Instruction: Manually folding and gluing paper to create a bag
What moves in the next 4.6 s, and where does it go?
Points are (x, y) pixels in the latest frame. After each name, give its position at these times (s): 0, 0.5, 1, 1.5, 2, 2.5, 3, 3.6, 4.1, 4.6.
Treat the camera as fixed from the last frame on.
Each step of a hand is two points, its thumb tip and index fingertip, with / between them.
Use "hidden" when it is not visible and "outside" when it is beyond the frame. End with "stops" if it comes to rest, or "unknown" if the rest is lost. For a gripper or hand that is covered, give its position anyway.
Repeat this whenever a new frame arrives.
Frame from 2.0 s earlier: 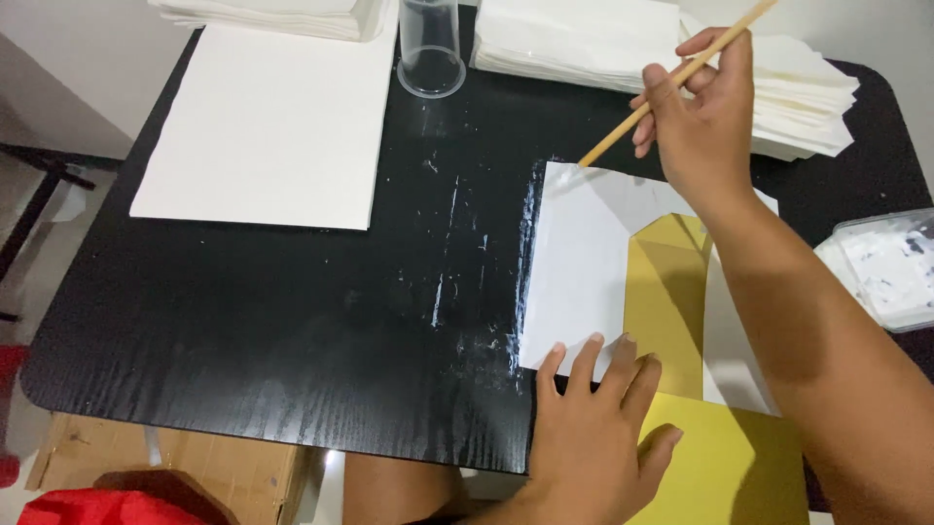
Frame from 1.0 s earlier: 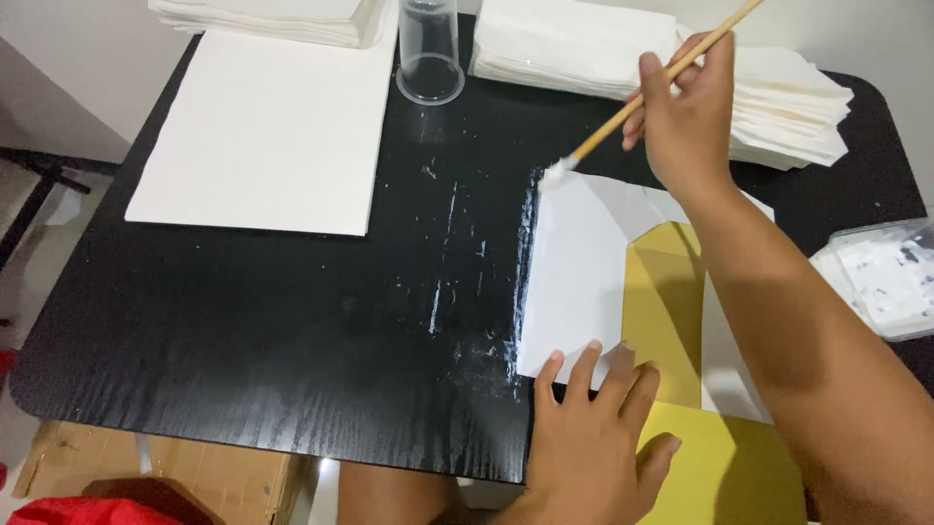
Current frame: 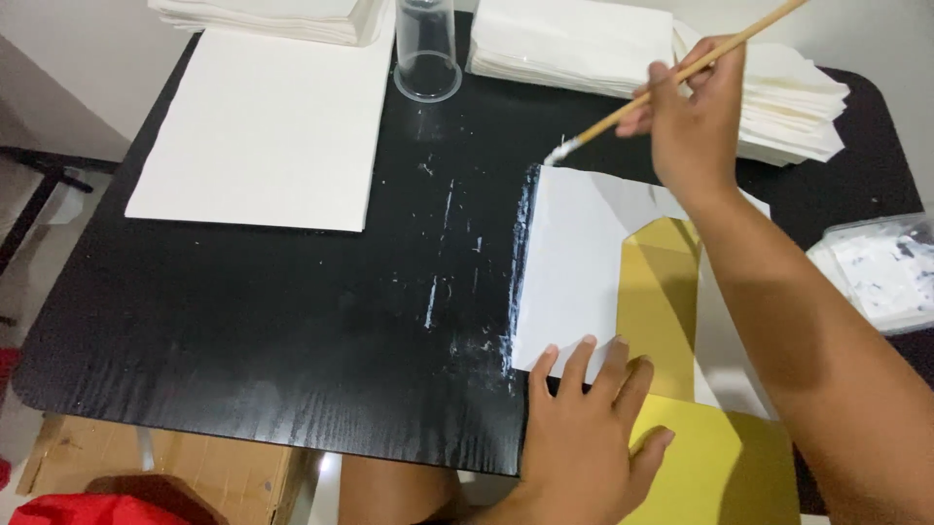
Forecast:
wooden glue brush: (676, 79) outside outside outside stops
white paper sheet (bag): (642, 287) (669, 301) (687, 306) (661, 295) (644, 285) (635, 281) (640, 280) (646, 282) (646, 285) (674, 298)
left hand: (668, 431)/(642, 363) (674, 438)/(654, 371) (676, 442)/(660, 379) (678, 442)/(658, 377) (662, 372)/(630, 294) (588, 198)/(591, 178) (574, 197)/(567, 159) (600, 240)/(552, 180) (588, 279)/(532, 220) (653, 424)/(558, 312)
right hand: (660, 63)/(688, 65) outside outside (692, 261)/(694, 219) (682, 257)/(685, 221) (692, 258)/(689, 221) (693, 261)/(690, 223) stops

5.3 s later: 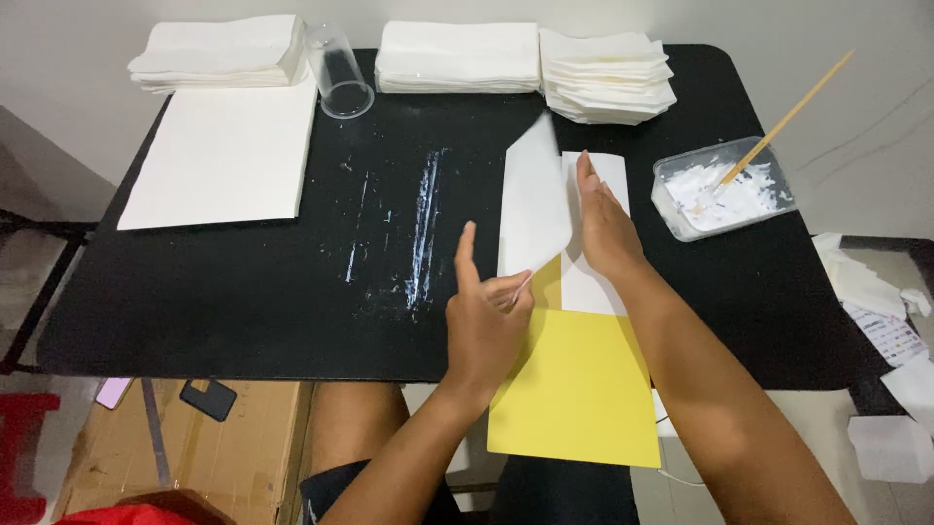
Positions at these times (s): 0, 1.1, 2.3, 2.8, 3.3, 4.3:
white paper sheet (bag): (558, 229) (569, 230) (573, 228) (577, 226) (562, 237) (550, 238)
yellow cardboard template: (568, 321) (568, 321) (568, 321) (576, 320) (558, 337) (550, 339)
left hand: (531, 294)/(470, 225) (564, 302)/(574, 272) (596, 286)/(585, 227) (576, 348)/(567, 277) (537, 372)/(531, 300) (554, 485)/(567, 373)
right hand: (601, 184)/(586, 164) (615, 175)/(599, 153) (627, 163)/(616, 149) (653, 158)/(618, 141) (551, 223)/(556, 183) (543, 243)/(540, 198)

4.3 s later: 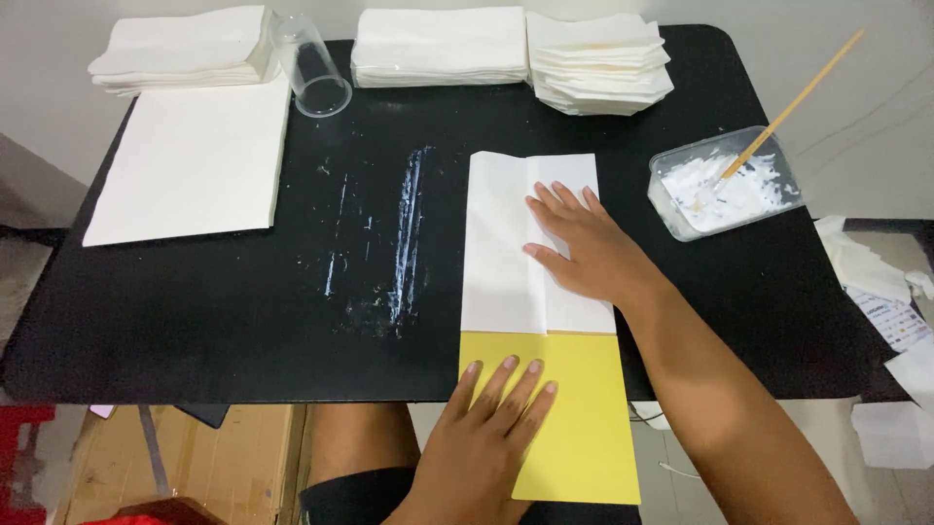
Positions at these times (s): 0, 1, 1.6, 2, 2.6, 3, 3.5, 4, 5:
white paper sheet (bag): (537, 242) (537, 238) (535, 239) (536, 237) (534, 236) (534, 235) (529, 229) (524, 211) (518, 212)
yellow cardboard template: (540, 349) (538, 338) (538, 338) (538, 338) (538, 338) (537, 340) (532, 341) (527, 334) (521, 331)
left hand: (546, 506)/(555, 390) (535, 266)/(531, 221) (551, 227)/(549, 184) (526, 270)/(529, 254) (526, 266)/(532, 240) (487, 214)/(458, 178) (482, 206)/(448, 175) (467, 172)/(449, 162) (454, 159)/(431, 143)
right hand: (529, 248)/(526, 200) (543, 223)/(542, 184) (570, 202)/(560, 174) (574, 197)/(569, 163) (561, 203)/(548, 188) (563, 205)/(595, 177) (574, 183)/(606, 163) (587, 159)/(609, 139) (572, 168)/(598, 148)

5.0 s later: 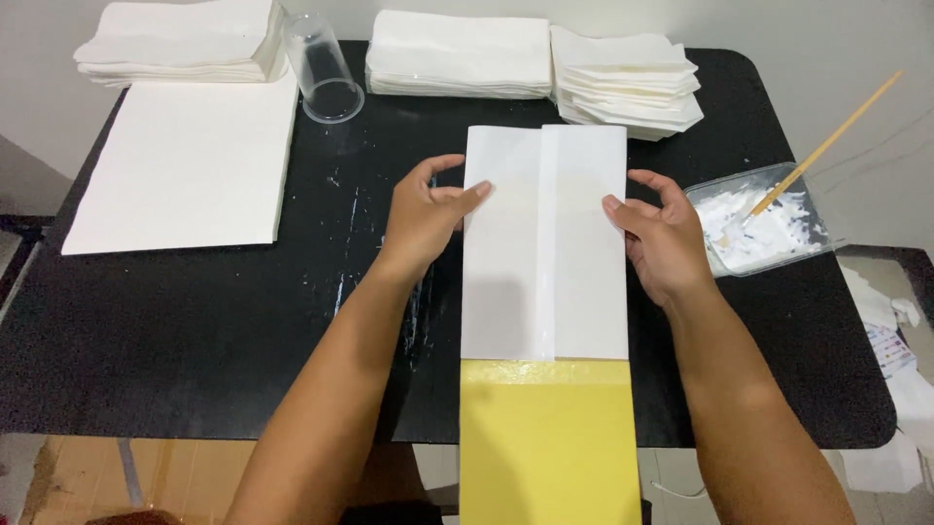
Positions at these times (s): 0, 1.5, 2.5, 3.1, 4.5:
white paper sheet (bag): (546, 242) (547, 265) stops
left hand: (485, 185)/(457, 163) (507, 230)/(500, 210) (510, 244)/(534, 214) (531, 288)/(539, 252) (557, 297)/(559, 274)
right hand: (607, 200)/(631, 178) (576, 220)/(586, 207) (561, 247)/(552, 220) (572, 248)/(547, 224) (565, 237)/(549, 228)

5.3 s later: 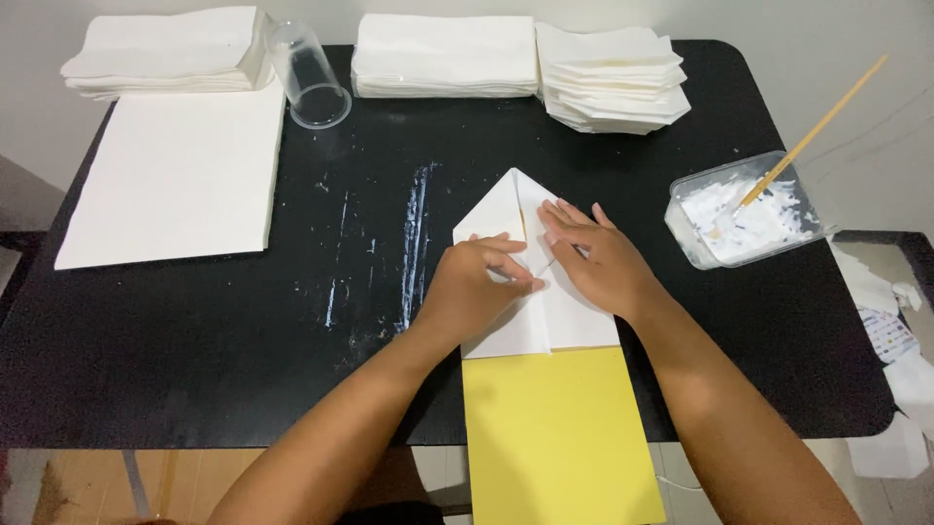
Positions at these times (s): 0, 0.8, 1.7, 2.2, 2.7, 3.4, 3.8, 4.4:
left hand: (530, 284)/(534, 279) (528, 278)/(527, 274) (523, 265)/(534, 256) (520, 256)/(539, 230) (526, 267)/(536, 211) (550, 226)/(543, 174) (527, 310)/(547, 279) (552, 247)/(542, 187)
right hand: (549, 235)/(538, 214) (541, 239)/(541, 212) (531, 261)/(536, 215) (521, 288)/(536, 217) (529, 279)/(539, 215) (523, 280)/(559, 206) (539, 246)/(558, 206) (556, 227)/(555, 205)

